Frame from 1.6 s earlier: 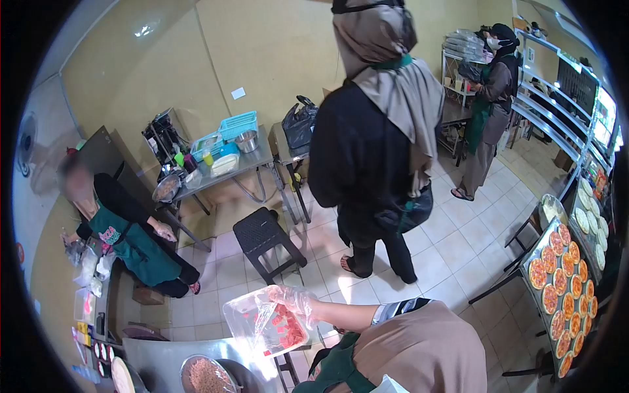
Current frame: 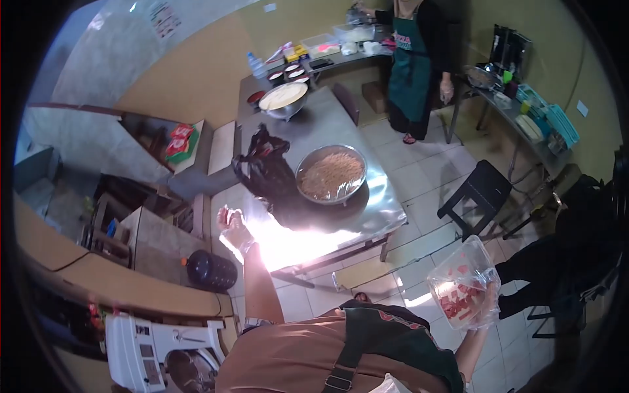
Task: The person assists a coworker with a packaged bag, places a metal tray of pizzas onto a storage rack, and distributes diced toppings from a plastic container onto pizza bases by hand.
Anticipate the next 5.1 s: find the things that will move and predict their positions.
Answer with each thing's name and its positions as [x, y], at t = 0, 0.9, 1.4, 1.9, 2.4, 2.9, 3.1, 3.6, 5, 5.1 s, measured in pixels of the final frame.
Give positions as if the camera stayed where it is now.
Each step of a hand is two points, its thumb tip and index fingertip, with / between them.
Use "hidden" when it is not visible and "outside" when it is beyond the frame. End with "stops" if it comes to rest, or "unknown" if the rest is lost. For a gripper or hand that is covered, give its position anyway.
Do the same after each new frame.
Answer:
clear plastic container of diced meat: [463, 284] [421, 240] [404, 239] [375, 224] [361, 211] [372, 215] [385, 230] [417, 255] [429, 270] [427, 269]
black plastic bag with white label: [268, 179] [268, 179] [292, 181] [267, 210] [260, 236] [272, 221] [262, 203] [255, 203] [274, 225] [274, 225]
right hand: [495, 282]/[490, 274] [448, 244]/[445, 228] [427, 239]/[429, 230] [391, 229]/[403, 213] [383, 196]/[386, 193] [398, 206]/[394, 200] [413, 222]/[407, 216] [449, 251]/[442, 245] [465, 269]/[458, 261] [464, 269]/[457, 261]

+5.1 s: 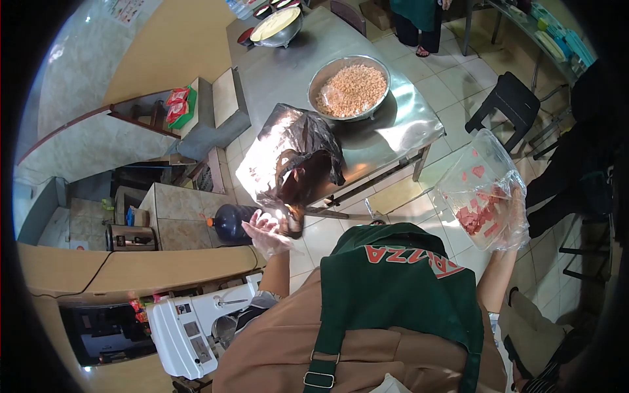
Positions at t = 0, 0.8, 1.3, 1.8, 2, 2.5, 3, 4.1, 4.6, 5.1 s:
clear plastic container of diced meat: [478, 190] [445, 184] [449, 188] [439, 178] [444, 177] [444, 183] [449, 187] [428, 213] [445, 286] [438, 370]
black plastic bag with white label: [292, 157] [288, 156] [286, 153] [290, 156] [290, 154] [305, 148] [305, 148] [305, 148] [305, 148] hidden
left hand: [243, 223]/[258, 214] [288, 197]/[290, 164] [269, 174]/[268, 166] [328, 200]/[327, 180] [336, 199]/[338, 189] [285, 171]/[279, 152] [272, 157]/[277, 144] [278, 165]/[274, 150] [399, 223]/[414, 186] [441, 354]/[459, 337]
right hand: [519, 191]/[508, 181] [489, 181]/[480, 173] [487, 182]/[482, 175] [481, 173]/[476, 165] [486, 174]/[479, 166] [486, 179]/[480, 172] [487, 189]/[481, 181] [463, 224]/[464, 215] [471, 311]/[480, 299] outside/[461, 384]

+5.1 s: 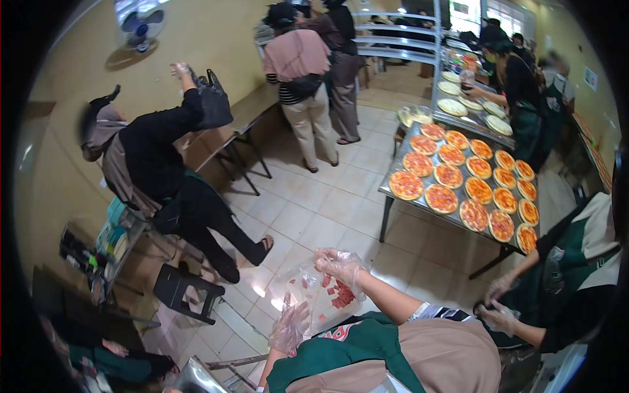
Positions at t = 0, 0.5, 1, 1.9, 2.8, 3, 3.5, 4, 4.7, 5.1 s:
clear plastic container of diced meat: [314, 293] [320, 274] [279, 311] [267, 345] [276, 350] [279, 336] [336, 283] [325, 274] [252, 242] [286, 208]
black plastic bag with white label: hidden hidden hidden outside outside outside [248, 360] [246, 300] [210, 260] [235, 211]
left hand: [291, 311]/[287, 298] [292, 287]/[291, 277] [264, 330]/[267, 323] outside outside outside [208, 366]/[205, 354] [197, 288]/[197, 285] [197, 240]/[198, 241] [235, 190]/[236, 191]
right hand: [318, 263]/[316, 255] [328, 244]/[327, 237] [271, 276]/[270, 271] [257, 322]/[257, 322] [263, 320]/[267, 314] [276, 311]/[281, 304] [350, 256]/[348, 254] [340, 248]/[338, 247] [259, 220]/[270, 223] [301, 194]/[306, 197]

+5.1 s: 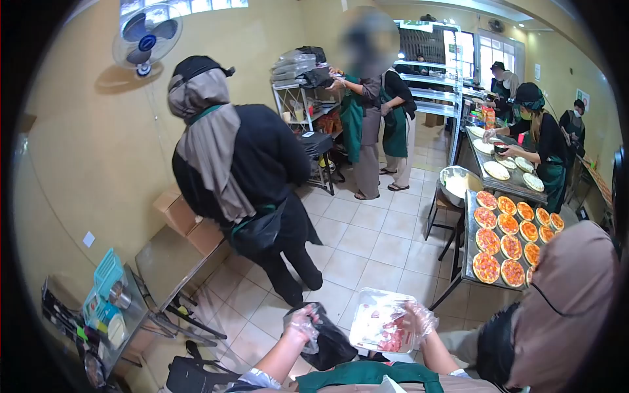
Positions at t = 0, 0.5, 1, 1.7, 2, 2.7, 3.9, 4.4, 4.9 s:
clear plastic container of diced meat: [384, 320] [427, 242] [420, 193] [403, 152] [379, 147] [351, 127] stops
black plastic bag with white label: [324, 339] [367, 267] [369, 206] [346, 148] [330, 131] [314, 107] [306, 84] stops
left hand: [311, 305]/[312, 307] [374, 214]/[373, 214] [374, 141]/[372, 141] [352, 96]/[350, 95] [334, 80]/[333, 81] [314, 65]/[314, 67] [310, 50]/[307, 53] stops
right hand: [407, 304]/[405, 303] [450, 229]/[443, 231] [436, 179]/[431, 182] [413, 140]/[410, 143] [387, 138]/[385, 140] [357, 120]/[355, 122] stops

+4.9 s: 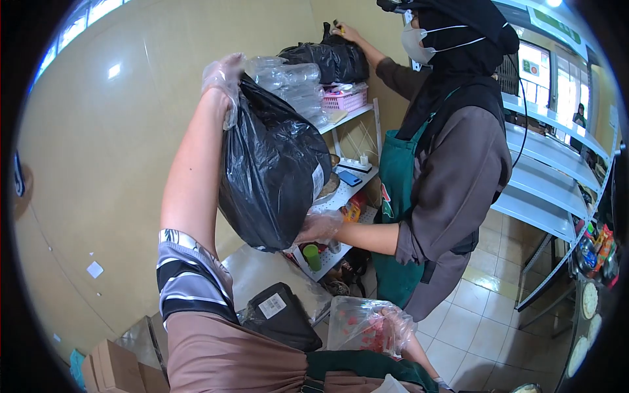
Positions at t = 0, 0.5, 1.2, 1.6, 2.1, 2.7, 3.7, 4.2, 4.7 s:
clear plastic container of diced meat: [364, 325] [362, 324] [359, 325] [358, 324] [377, 324] [376, 337] [445, 334] stops
black plastic bag with white label: [273, 170] [274, 176] [333, 159] [322, 202] stops
left hand: [238, 51]/[244, 58] [233, 55]/[239, 60] [256, 92]/[244, 83] [297, 111]/[291, 94] [319, 315]/[328, 305] [348, 324]/[354, 313] [363, 209]/[356, 183] [362, 207]/[354, 188] [348, 207]/[342, 191]
right hand: [383, 311]/[379, 311] [379, 310]/[376, 311] [378, 311]/[367, 316] [378, 309]/[365, 320] [399, 310]/[393, 309] [400, 321]/[401, 318] [467, 316]/[464, 314] [470, 301]/[465, 300] [474, 303]/[467, 304]

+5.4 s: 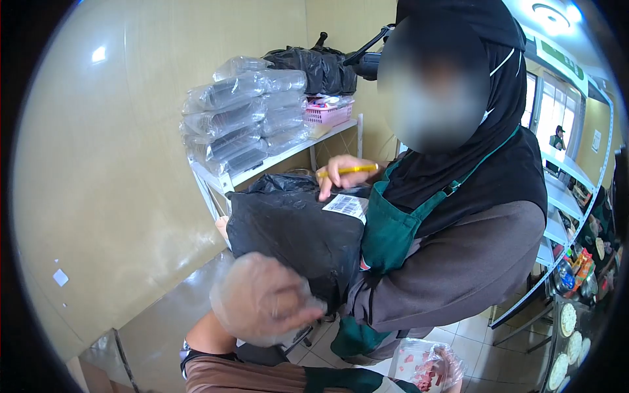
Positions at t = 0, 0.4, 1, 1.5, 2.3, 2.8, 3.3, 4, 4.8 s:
clear plastic container of diced meat: [424, 365] [420, 370] [420, 370] [433, 363] [429, 376] outside outside outside hidden
left hand: [315, 307]/[295, 300] [307, 369]/[286, 354] [301, 370]/[285, 355] [328, 373]/[321, 361] [301, 388]/[310, 380] [328, 381]/[338, 373] [373, 391]/outside outside unknown
right hand: [451, 340]/[441, 340] [447, 352]/[435, 352] [445, 353]/[429, 357] [455, 345]/[443, 346] [449, 354]/[440, 354] [429, 387]/[423, 385] outside unknown

